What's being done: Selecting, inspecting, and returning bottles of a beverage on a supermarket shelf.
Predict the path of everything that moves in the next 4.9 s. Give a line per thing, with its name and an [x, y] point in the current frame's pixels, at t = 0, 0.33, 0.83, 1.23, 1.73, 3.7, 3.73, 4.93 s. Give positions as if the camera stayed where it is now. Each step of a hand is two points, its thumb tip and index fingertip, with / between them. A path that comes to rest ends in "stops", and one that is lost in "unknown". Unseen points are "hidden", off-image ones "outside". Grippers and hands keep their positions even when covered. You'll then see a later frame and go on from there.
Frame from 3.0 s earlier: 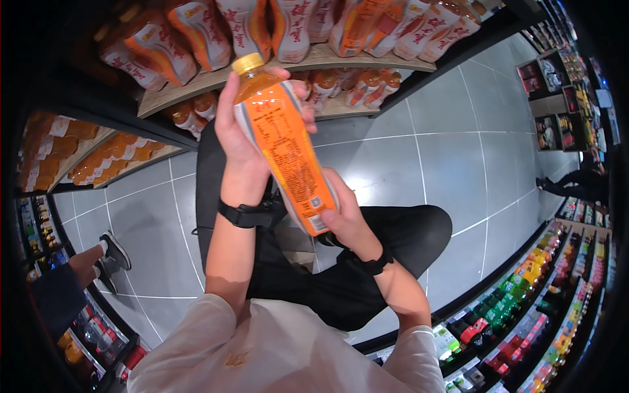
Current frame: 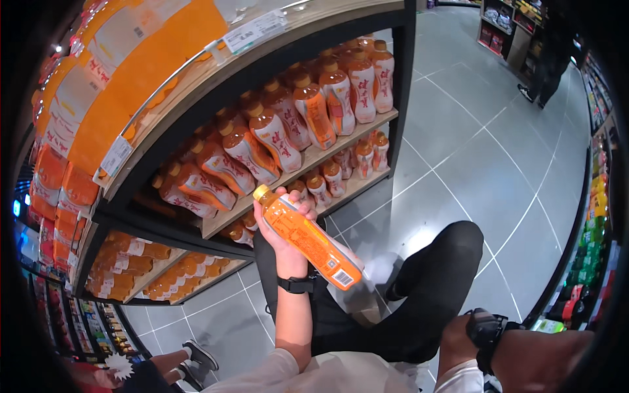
orange drink bottle with yellow cap: [308, 239] [311, 237] [319, 237] [323, 232] [330, 226] [324, 229] [324, 228] [333, 219]
left hand: [253, 201]/[280, 190] [258, 200]/[284, 190] [266, 197]/[294, 189] [271, 193]/[298, 185] [277, 191]/[304, 183] [273, 194]/[301, 184] [273, 194]/[301, 184] [270, 193]/[285, 190]

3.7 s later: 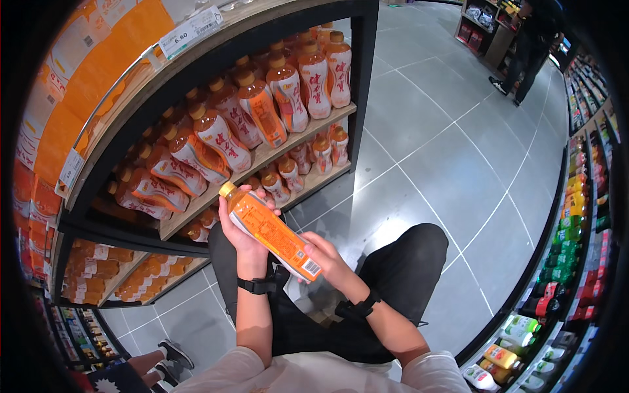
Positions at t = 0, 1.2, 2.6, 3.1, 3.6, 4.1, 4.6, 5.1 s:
orange drink bottle with yellow cap: [271, 233] [279, 224] [287, 231] [287, 231] [286, 232] [246, 240] [181, 263] [216, 246]
left hand: [221, 198]/[247, 188] [218, 197]/[233, 194] [249, 207]/[259, 204] [249, 208]/[257, 204] [248, 210]/[265, 206] [225, 229]/[233, 219] [132, 288]/[133, 272] [200, 240]/[202, 237]
right hand: [305, 246]/[294, 245] [324, 245]/[318, 216] [335, 219]/[323, 226] [335, 219]/[323, 226] [335, 219]/[322, 226] [278, 248]/[285, 240] [281, 257]/[284, 246] [321, 245]/[314, 240]

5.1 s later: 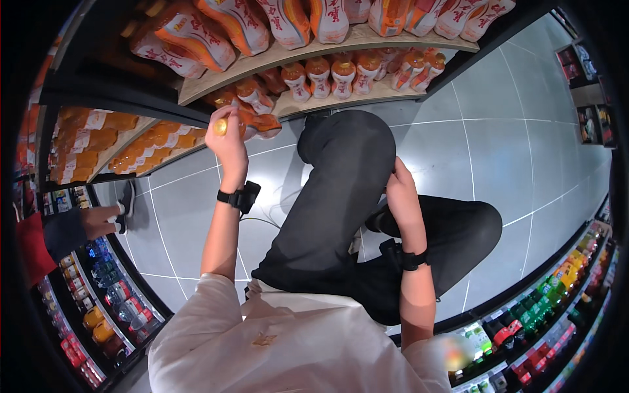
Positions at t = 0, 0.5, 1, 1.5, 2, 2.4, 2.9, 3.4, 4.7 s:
orange drink bottle with yellow cap: [251, 125] [275, 96] [275, 96] [262, 94] [254, 95] stops
orange drink bottle with yellow cap: [195, 40] [195, 40] [195, 40] [195, 40] [195, 40] [201, 30] [191, 44] [349, 100] [409, 111]
left hand: [233, 112]/[236, 109] [278, 75]/[273, 81] [280, 79]/[271, 88] [279, 84]/[264, 91] [219, 80]/[214, 76] [221, 34]/[194, 38] [208, 36]/[196, 41] [293, 26]/[369, 38] [371, 20]/[394, 36]
right hand: [387, 171]/[378, 161] [392, 170]/[382, 161] [389, 169]/[381, 161] [388, 168]/[379, 160] [366, 164]/[360, 158] [363, 167]/[361, 155] [365, 171]/[367, 156] [410, 161]/[383, 144] [450, 205]/[427, 130]

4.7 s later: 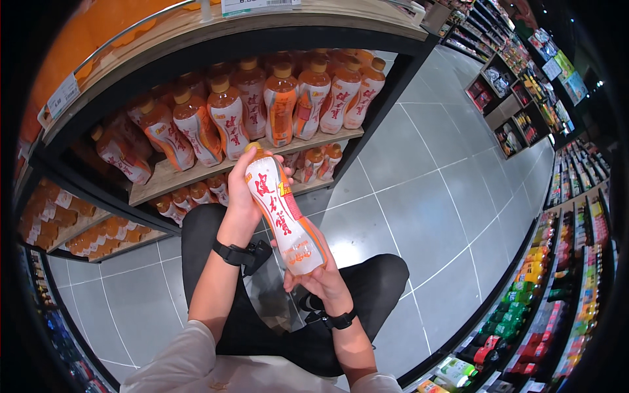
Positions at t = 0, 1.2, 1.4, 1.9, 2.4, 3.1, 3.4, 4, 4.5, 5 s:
orange drink bottle with yellow cap: [283, 210] [292, 233] [290, 242] [287, 242] [291, 238] [289, 234] [291, 236] [289, 235] [283, 243] [274, 253]
left hand: [251, 147]/[269, 155] [285, 207]/[297, 193] [284, 232]/[307, 222] [277, 230]/[299, 223] [283, 213]/[304, 211] [282, 199]/[298, 199] [285, 202]/[302, 203] [279, 202]/[299, 202] [256, 192]/[285, 199] [234, 194]/[251, 175]
right hand: [320, 270]/[304, 219] [333, 235]/[305, 241] [333, 233]/[308, 247] [334, 237]/[308, 242] [337, 238]/[317, 244] [329, 236]/[308, 239] [330, 236]/[309, 240] [329, 236]/[309, 240] [329, 246]/[307, 249] [345, 320]/[393, 289]

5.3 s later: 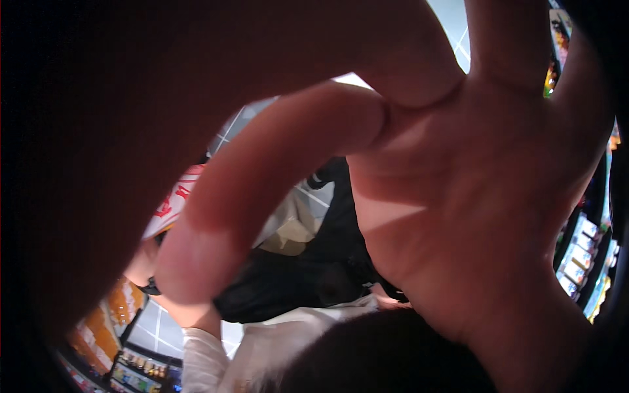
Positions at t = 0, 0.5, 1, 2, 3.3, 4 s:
orange drink bottle with yellow cap: [179, 199] hidden hidden [130, 190] [136, 156] [129, 164]
left hand: [69, 214]/[85, 156] [94, 222]/[131, 160] [95, 215]/[127, 141] [54, 166]/[82, 140] [77, 135]/[91, 122] [67, 145]/[82, 128]
right hand: [311, 256]/[386, 131] [285, 217]/[333, 102] [288, 198]/[333, 101] [212, 211]/[196, 132] [207, 187]/[194, 120] [201, 196]/[189, 123]

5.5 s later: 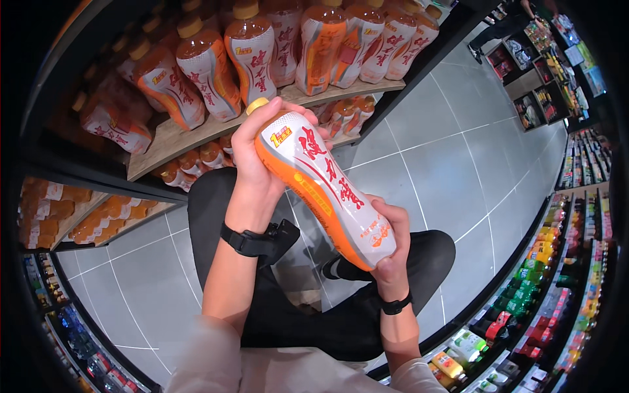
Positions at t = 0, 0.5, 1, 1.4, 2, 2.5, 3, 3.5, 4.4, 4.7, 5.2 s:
orange drink bottle with yellow cap: [322, 187] [308, 188] [309, 186] [305, 185] [313, 190] [309, 190] [309, 189] [310, 188] [303, 193] [257, 208] [231, 230]
left hand: [269, 99]/[298, 110] [253, 103]/[284, 110] [251, 99]/[283, 109] [250, 99]/[282, 108] [265, 102]/[291, 110] [262, 102]/[290, 110] [261, 99]/[289, 112] [266, 101]/[295, 113] [261, 102]/[288, 113] [194, 120]/[225, 126] [171, 141]/[199, 145]
right hand: [383, 267]/[373, 199] [355, 282]/[357, 214] [357, 279]/[364, 213] [354, 274]/[360, 215] [357, 285]/[358, 218] [351, 285]/[353, 218] [357, 279]/[352, 221] [348, 281]/[347, 216] [363, 276]/[356, 194] [326, 294]/[313, 208] [292, 322]/[274, 245]

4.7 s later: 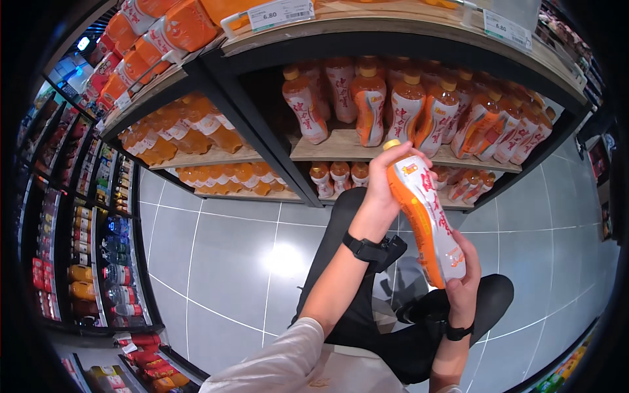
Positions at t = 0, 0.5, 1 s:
orange drink bottle with yellow cap: [425, 216] [406, 222] [421, 227]
left hand: [401, 142]/[419, 156] [377, 147]/[398, 160] [402, 152]/[417, 166]
right hand: [449, 286]/[452, 233] [419, 299]/[429, 242] [428, 295]/[440, 245]

